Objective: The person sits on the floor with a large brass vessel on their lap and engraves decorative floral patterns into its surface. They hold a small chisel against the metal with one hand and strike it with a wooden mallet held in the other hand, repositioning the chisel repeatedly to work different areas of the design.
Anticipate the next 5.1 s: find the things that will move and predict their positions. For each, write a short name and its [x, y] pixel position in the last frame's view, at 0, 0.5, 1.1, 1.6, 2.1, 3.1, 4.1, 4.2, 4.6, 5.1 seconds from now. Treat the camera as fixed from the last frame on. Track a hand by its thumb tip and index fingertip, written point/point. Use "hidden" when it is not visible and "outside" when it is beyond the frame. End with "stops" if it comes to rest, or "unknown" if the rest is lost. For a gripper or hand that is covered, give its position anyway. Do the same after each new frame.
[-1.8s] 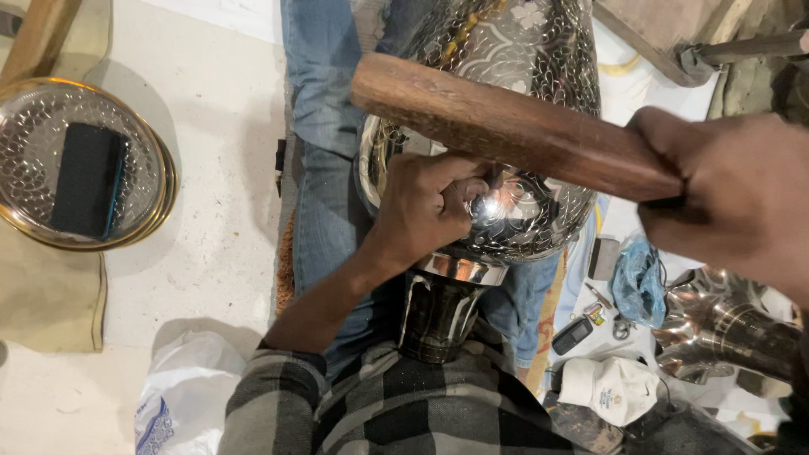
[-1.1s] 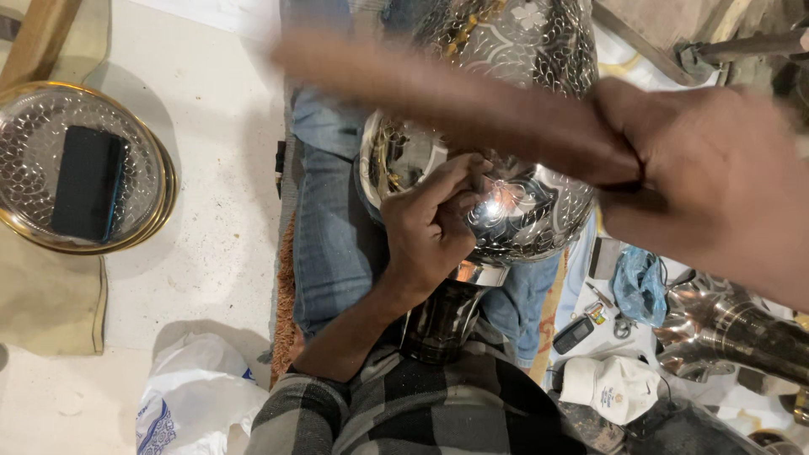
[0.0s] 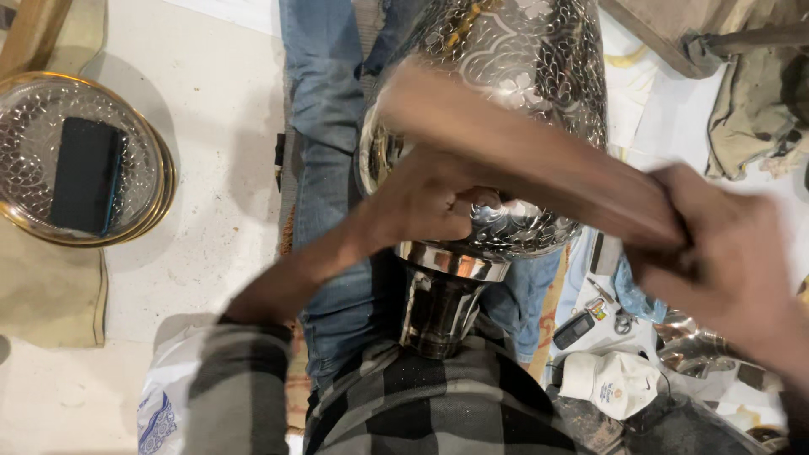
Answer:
wooden mallet stick: [537, 164] [668, 291] [634, 120] [610, 107] [569, 127] [618, 66] [438, 102] [418, 55] [478, 85] [606, 195]
small metal chisel: [496, 198] [535, 232] [495, 157] [542, 157] [510, 165] [497, 154] [470, 168] [471, 172] [487, 165] [535, 198]
left hand: [476, 188]/[531, 182] [503, 212]/[530, 232] [481, 171]/[497, 140] [519, 163]/[556, 144] [478, 168]/[518, 157] [464, 196]/[493, 147] [448, 190]/[466, 161] [450, 187]/[463, 155] [447, 189]/[479, 176] [494, 186]/[556, 200]
right hand: [644, 250]/[647, 206] [576, 304]/[589, 304] [577, 246]/[595, 214] [574, 229]/[596, 204] [634, 221]/[643, 189] [641, 201]/[646, 180] [615, 164]/[607, 120] [608, 172]/[607, 118] [634, 183]/[641, 152] [619, 272]/[629, 259]

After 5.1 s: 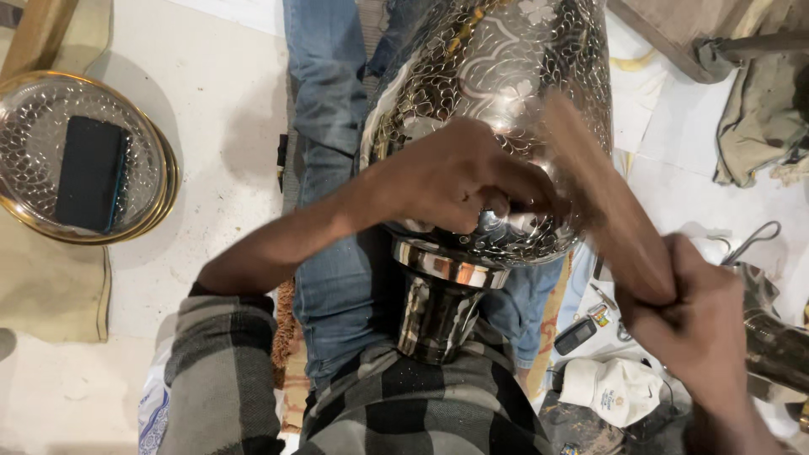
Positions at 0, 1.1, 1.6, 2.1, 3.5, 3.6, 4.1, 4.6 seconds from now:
large engraved brass vase: [487, 139] [487, 139] [487, 139] [464, 117] [485, 136] stops
wooden mallet stick: [611, 202] [637, 205] [563, 219] [625, 311] [478, 373] [482, 373] [469, 378] [478, 369]
small metal chisel: [537, 205] [294, 167] [304, 124] hidden hidden hidden hidden hidden
left hand: [497, 191]/[559, 207] [311, 176]/[306, 161] [316, 124]/[312, 110] outside/[380, 16] [376, 11]/[413, 30] [363, 17]/[403, 33] [389, 40]/[402, 30] [363, 5]/[406, 26]
right hand: [622, 280]/[633, 268] [568, 246]/[583, 236] [517, 247]/[524, 236] [525, 302]/[539, 287] [397, 348]/[402, 324] [403, 356]/[406, 333] [392, 341]/[395, 320] [402, 339]/[402, 319]

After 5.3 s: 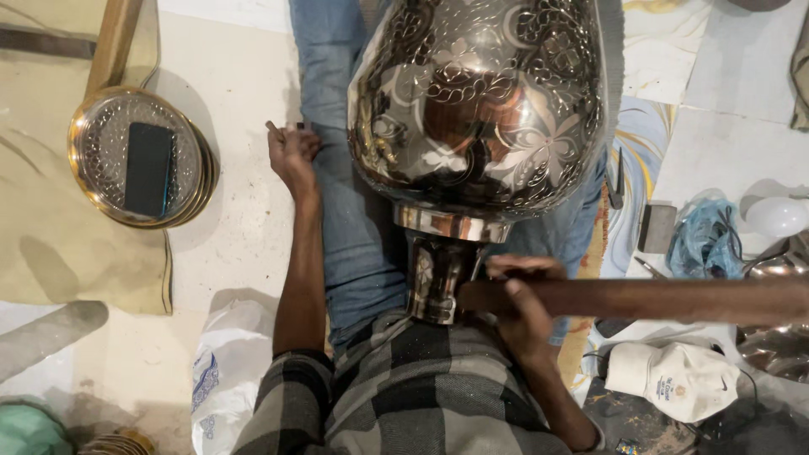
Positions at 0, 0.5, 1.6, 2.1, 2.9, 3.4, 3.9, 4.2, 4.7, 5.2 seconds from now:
wooden mallet stick: [638, 300] [581, 224] [520, 252] stops
small metal chisel: [277, 133] hidden [351, 181] [352, 176] [355, 172] stops
thin brass-handled scribing tool: hidden hidden [569, 185] [574, 183] [572, 189] [567, 195] [570, 195] [577, 186] [591, 178] [588, 183]
left hand: [289, 110]/[295, 116] [411, 178]/[430, 182] [369, 159]/[360, 167] [371, 156]/[363, 159] [371, 155]/[362, 157] [371, 157]/[361, 157] [371, 153]/[363, 154] [371, 150]/[363, 154] [374, 146]/[364, 150] [374, 142]/[365, 143]
right hand: [510, 284]/[521, 261] [518, 253]/[553, 236] [534, 179]/[545, 167] [535, 165]/[551, 173] [525, 179]/[540, 181] [523, 181]/[542, 184] [525, 176]/[540, 184] [537, 193]/[547, 190] [551, 182]/[555, 178] [541, 173]/[558, 180]

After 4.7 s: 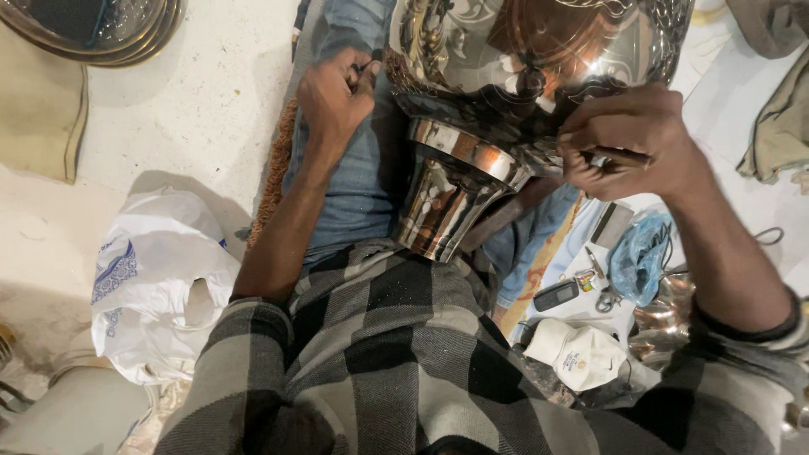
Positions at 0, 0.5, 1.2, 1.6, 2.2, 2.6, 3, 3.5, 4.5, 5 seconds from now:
small metal chisel: [356, 72] [357, 72] [359, 69] [348, 68] [332, 56] hidden hidden hidden hidden hidden
thin brass-handled scribing tool: [609, 153] [603, 157] [604, 167] [580, 179] [547, 195] [486, 243] [489, 247] [474, 194] [499, 189] [496, 189]
left hand: [384, 53]/[371, 54] [387, 48]/[376, 46] [385, 52]/[374, 49] [374, 51]/[364, 48] [367, 26]/[367, 23] [470, 222]/[496, 214] [473, 233]/[496, 222] [376, 41]/[382, 35] [391, 37]/[393, 24] [393, 39]/[393, 26]
right hand: [567, 147]/[575, 144] [561, 135]/[576, 147] [573, 181]/[593, 172] [605, 161]/[620, 163] [531, 163]/[541, 162] [474, 216]/[480, 205] [473, 235]/[479, 222] [469, 164]/[480, 164] [506, 154]/[514, 170] [505, 151]/[513, 165]

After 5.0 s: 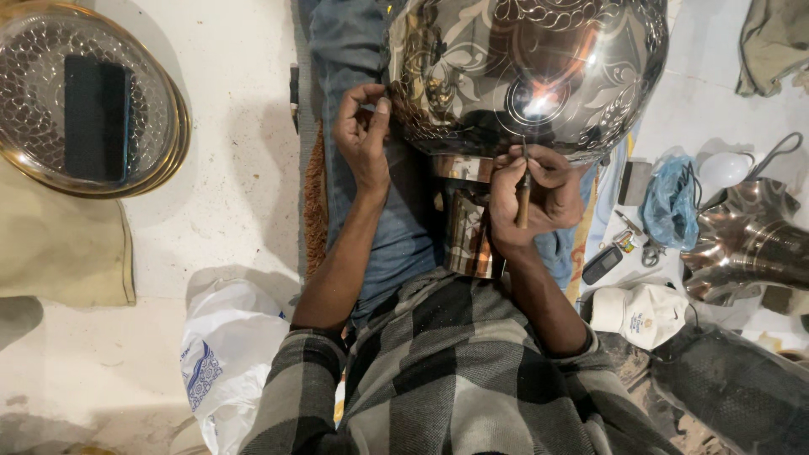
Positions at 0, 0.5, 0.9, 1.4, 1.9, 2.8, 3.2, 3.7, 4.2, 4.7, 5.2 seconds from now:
thin brass-handled scribing tool: [523, 192] [512, 193] [502, 190] [517, 192] [547, 184] [518, 184] [509, 181] [509, 180] [508, 180] [499, 186] [462, 208]
left hand: [385, 87]/[381, 75] [387, 88]/[384, 78] [389, 86]/[385, 75] [388, 87]/[387, 76] [391, 85]/[389, 74] [385, 82]/[384, 71] [383, 82]/[383, 71] [385, 81]/[385, 71] [385, 78]/[385, 69] [386, 77]/[385, 68] [393, 136]/[384, 118]
right hand: [521, 155]/[532, 165] [509, 152]/[519, 165] [497, 155]/[507, 162] [511, 152]/[521, 165] [539, 148]/[546, 152] [511, 145]/[523, 152] [505, 138]/[512, 147] [494, 148]/[511, 151] [494, 148]/[508, 155] [483, 155]/[498, 160] [444, 187]/[445, 176]

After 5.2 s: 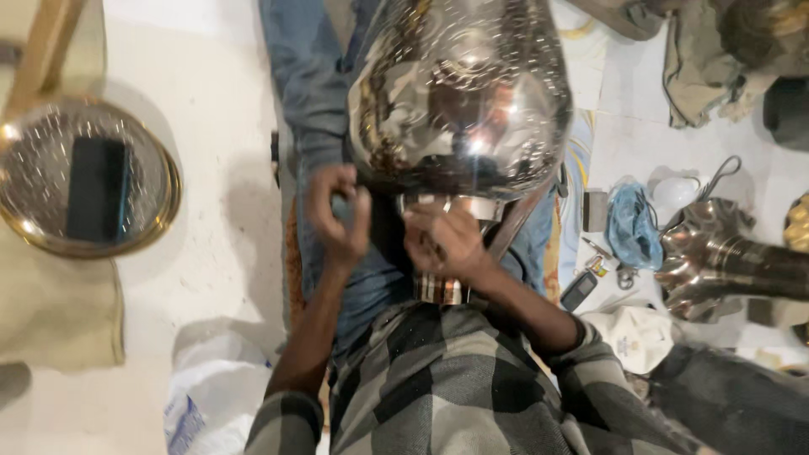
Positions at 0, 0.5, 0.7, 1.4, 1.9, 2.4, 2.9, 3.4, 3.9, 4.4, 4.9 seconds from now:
wooden mallet stick: [518, 217] [518, 217] [508, 196] [603, 212] [551, 65] [479, 7] [463, 80] [459, 59] [530, 13] [580, 124] [538, 119]
small metal chisel: hidden hidden hidden [427, 77] [475, 98] [453, 109] [447, 127] [455, 114] [466, 113] [503, 142] [483, 139]
left hand: [362, 184]/[352, 170] [414, 237]/[421, 231] [410, 155]/[404, 122] [431, 104]/[436, 54] [446, 113]/[494, 84] [434, 132]/[463, 98] [435, 142]/[451, 117] [439, 130]/[459, 109] [441, 139]/[476, 103] [450, 147]/[502, 133] [448, 145]/[482, 139]
right hand: [413, 227]/[411, 216] [461, 253]/[476, 234] [447, 244]/[494, 200] [528, 248]/[558, 212] [557, 158]/[569, 135] [585, 94]/[582, 58] [597, 95]/[586, 65] [573, 87]/[575, 60] [573, 102]/[572, 79] [569, 182]/[583, 166] [603, 186]/[606, 160]

